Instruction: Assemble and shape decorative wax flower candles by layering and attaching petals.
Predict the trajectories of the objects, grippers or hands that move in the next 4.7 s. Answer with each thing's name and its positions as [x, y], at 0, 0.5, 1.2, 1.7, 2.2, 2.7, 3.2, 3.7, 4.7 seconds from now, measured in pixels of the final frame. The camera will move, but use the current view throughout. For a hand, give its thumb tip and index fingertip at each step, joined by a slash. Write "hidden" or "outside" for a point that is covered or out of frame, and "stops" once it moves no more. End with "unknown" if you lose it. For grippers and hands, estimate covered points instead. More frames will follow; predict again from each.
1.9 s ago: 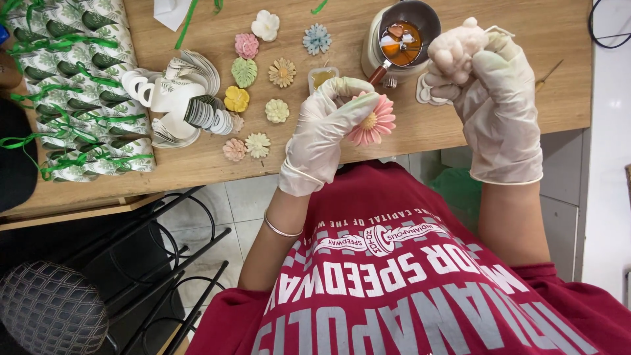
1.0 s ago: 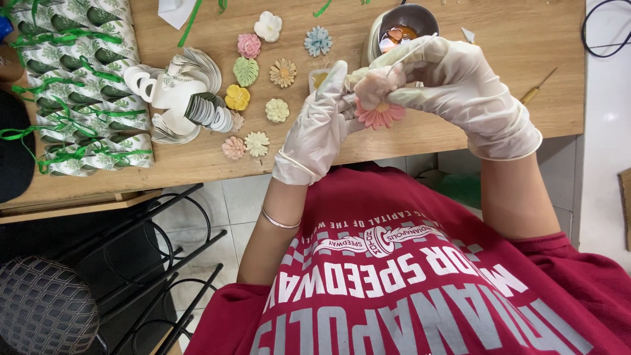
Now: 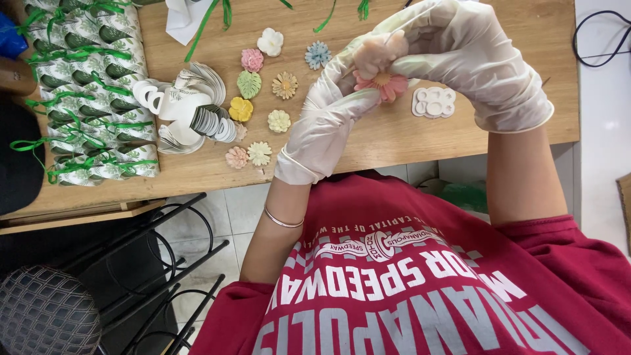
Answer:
pink wax daisy: [382, 80] [376, 78] [348, 95] [306, 104] [330, 120] [349, 134] [355, 148] [361, 153] [353, 143]
pale pink bear candle with wick: [379, 53] [373, 52] [344, 76] [298, 88] [325, 104] [347, 115] [353, 129] [362, 134] [358, 122]
left hand: [372, 98]/[368, 51] [362, 86]/[365, 51] [343, 107]/[338, 75] [300, 116]/[290, 83] [322, 129]/[316, 98] [345, 139]/[342, 100] [350, 144]/[349, 116] [356, 149]/[354, 118] [346, 133]/[354, 103]
right hand: [394, 67]/[386, 32] [391, 63]/[383, 28] [401, 78]/[397, 38] [372, 93]/[366, 63] [407, 66]/[392, 75] [347, 136]/[343, 92] [352, 143]/[343, 120] [358, 154]/[358, 123] [361, 142]/[358, 111]

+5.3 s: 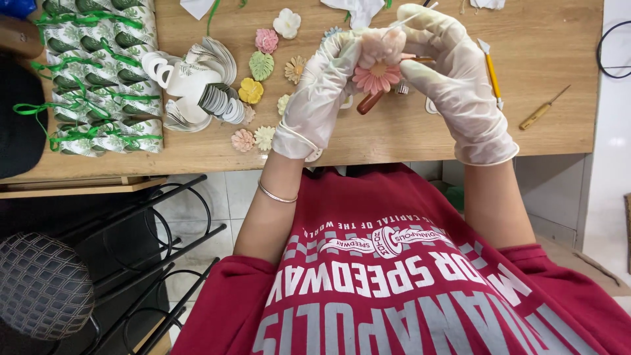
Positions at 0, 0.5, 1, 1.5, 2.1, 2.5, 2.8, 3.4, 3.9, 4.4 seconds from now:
pink wax daisy: [378, 72] [387, 70] [391, 69] [395, 67] [399, 70] [402, 75] [401, 77] [403, 82] [398, 84] [391, 84]
pale pink bear candle with wick: [382, 46] [389, 42] [394, 40] [397, 38] [401, 39] [405, 43] [405, 44] [405, 48] [402, 51] [390, 51]
left hand: [351, 50]/[373, 45] [349, 45]/[376, 34] [361, 49]/[377, 35] [363, 48]/[381, 41] [366, 51]/[383, 39] [368, 56]/[389, 47] [368, 55]/[386, 48] [383, 68]/[393, 60] [369, 70]/[384, 58] [379, 84]/[377, 61]
right hand: [399, 65]/[407, 13] [407, 56]/[403, 35] [413, 51]/[409, 36] [418, 48]/[415, 34] [424, 33]/[415, 32] [432, 28]/[424, 59] [427, 30]/[415, 33] [426, 40]/[414, 35] [428, 42]/[416, 36] [409, 45]/[398, 34]

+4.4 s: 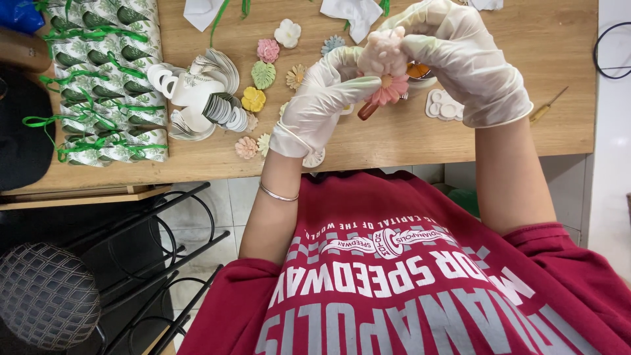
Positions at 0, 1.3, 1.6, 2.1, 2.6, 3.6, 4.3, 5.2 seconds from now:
pink wax daisy: [386, 84] [367, 63] [365, 62] [362, 63] [366, 68] stops
pale pink bear candle with wick: [384, 52] [366, 31] [363, 34] [364, 35] [366, 38] stops
left hand: [374, 85]/[372, 63] [354, 48]/[359, 48] [366, 76]/[355, 35] [356, 66]/[350, 38] [362, 75]/[362, 43] [363, 83]/[359, 41] [328, 44]/[358, 39] [337, 43]/[362, 37]
right hand: [402, 45]/[391, 35] [384, 43]/[378, 12] [382, 46]/[375, 15] [384, 49]/[377, 28] [388, 45]/[377, 37] [397, 45]/[384, 33] [393, 50]/[381, 32] [386, 57]/[382, 31]

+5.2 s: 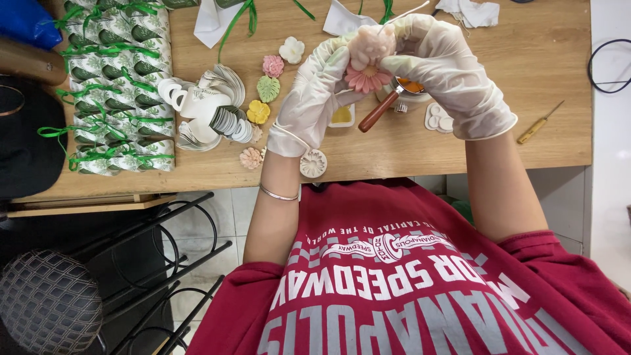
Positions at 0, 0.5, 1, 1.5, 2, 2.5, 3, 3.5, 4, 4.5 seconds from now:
pink wax daisy: [369, 73] [368, 71] [370, 71] [369, 74] [370, 76] [373, 76] [377, 67] [385, 63] [391, 63] [395, 71]
pale pink bear candle with wick: [371, 46] [370, 45] [371, 44] [370, 48] [373, 46] [373, 47] [377, 35] [387, 31] [393, 28] [396, 34]
left hand: [338, 51]/[363, 46] [340, 49]/[362, 57] [338, 54]/[352, 49] [338, 54]/[352, 49] [342, 56]/[358, 52] [332, 53]/[353, 51] [346, 34]/[375, 41] [355, 32]/[380, 42] [368, 32]/[392, 36] [388, 85]/[395, 51]
right hand: [386, 64]/[382, 40] [387, 64]/[381, 42] [389, 59]/[384, 44] [388, 60]/[380, 46] [380, 66]/[373, 48] [390, 59]/[381, 45] [394, 46]/[382, 41] [403, 42]/[387, 38] [406, 41]/[395, 37] [413, 47]/[403, 45]

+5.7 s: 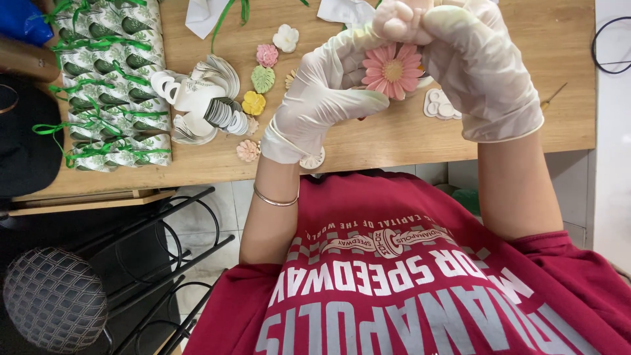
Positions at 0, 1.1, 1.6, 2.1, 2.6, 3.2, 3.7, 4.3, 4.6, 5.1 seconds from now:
pink wax daisy: [392, 71] [387, 65] [383, 56] [383, 49] [383, 56] [350, 101] [315, 124] [315, 130] [311, 107] [307, 103]
pale pink bear candle with wick: [401, 20] [389, 28] [385, 22] [380, 17] [383, 20] [331, 82] [281, 110] [283, 117] [280, 96] [281, 90]
metal spoon with wire handle: hidden hidden hidden hidden hidden [422, 65] [422, 65] [422, 65] [416, 68] [408, 67]
left hand: [385, 101]/[386, 36] [368, 48]/[376, 41] [353, 29]/[374, 29] [350, 14]/[371, 30] [365, 33]/[378, 31] [330, 92]/[344, 90] [277, 100]/[294, 102] [274, 119]/[299, 111] [270, 107]/[308, 88] [274, 102]/[290, 84]
right hand: [428, 18]/[415, 23] [399, 45]/[388, 46] [397, 38]/[387, 29] [394, 23]/[383, 31] [394, 35]/[390, 39] [528, 18]/[492, 28] [491, 52]/[490, 48] [432, 83]/[454, 63] [432, 74]/[448, 66] [424, 66]/[439, 67]

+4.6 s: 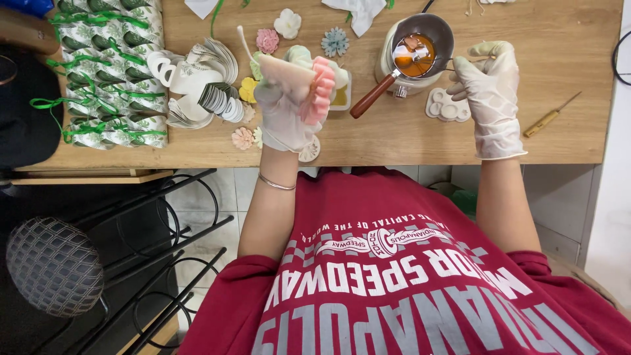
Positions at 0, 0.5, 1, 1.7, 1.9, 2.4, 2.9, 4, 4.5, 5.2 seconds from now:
pink wax daisy: [319, 91] [315, 88] [328, 75] [326, 78] [331, 73] [344, 64] [348, 64] [352, 68] [358, 58] [366, 60]
pale pink bear candle with wick: [286, 77] [288, 72] [315, 49] [316, 51] [323, 45] [336, 34] [340, 29] [354, 29] [353, 29] [363, 30]
metal spoon with wire handle: [441, 58] [432, 57] [432, 45] [453, 47] [465, 43] [467, 17] [362, 53] [358, 49] [474, 21] [421, 62]
left hand: [275, 89]/[318, 69] [279, 86]/[298, 65] [301, 63]/[316, 50] [307, 66]/[315, 60] [314, 62]/[323, 55] [316, 48]/[333, 50] [327, 43]/[332, 43] [345, 43]/[347, 38] [343, 40]/[349, 27] [352, 43]/[360, 33]
right hand: [456, 60]/[475, 51] [448, 50]/[465, 52] [431, 39]/[434, 37] [471, 34]/[463, 40] [482, 32]/[472, 37] outside/[509, 14] [442, 14]/[432, 32] [410, 21]/[411, 28] outside/[529, 27] [425, 64]/[443, 45]

